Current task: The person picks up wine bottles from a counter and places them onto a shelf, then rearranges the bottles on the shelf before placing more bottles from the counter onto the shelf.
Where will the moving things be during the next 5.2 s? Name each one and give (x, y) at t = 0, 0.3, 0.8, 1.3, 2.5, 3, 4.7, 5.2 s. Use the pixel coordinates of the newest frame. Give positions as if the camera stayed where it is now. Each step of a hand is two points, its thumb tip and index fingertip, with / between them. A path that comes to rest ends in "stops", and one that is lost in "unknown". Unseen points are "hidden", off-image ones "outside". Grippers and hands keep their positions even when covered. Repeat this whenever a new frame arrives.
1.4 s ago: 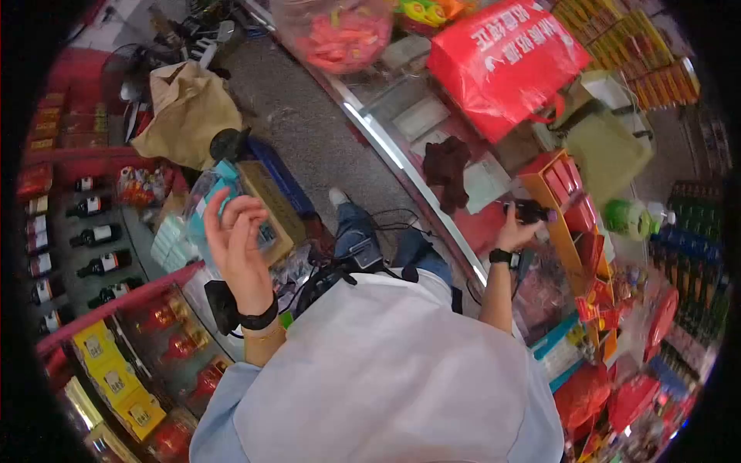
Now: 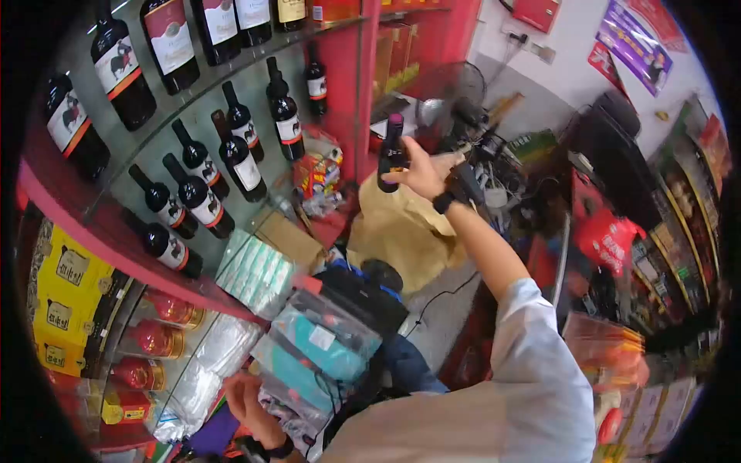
small dark bottle with purple cap: (393, 157) (350, 116) (321, 108) (321, 107) (320, 116) stops
left hand: (247, 384)/(245, 379) (278, 372)/(272, 368) (288, 352)/(283, 352) (283, 344)/(279, 345) (239, 440)/(232, 433) (247, 436)/(248, 429) outside unknown
right hand: (383, 179)/(392, 140) (344, 131)/(350, 108) (319, 122)/(320, 102) (322, 125)/(333, 99) (560, 280)/(552, 279) (446, 336)/(443, 335) (44, 157)/(58, 119) unknown

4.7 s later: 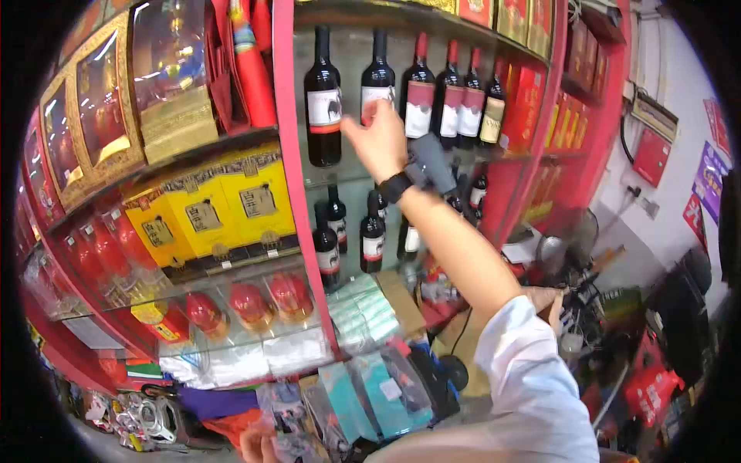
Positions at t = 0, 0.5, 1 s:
large wine bottle with black cap and bull label: (323, 106) (333, 109) (345, 111)

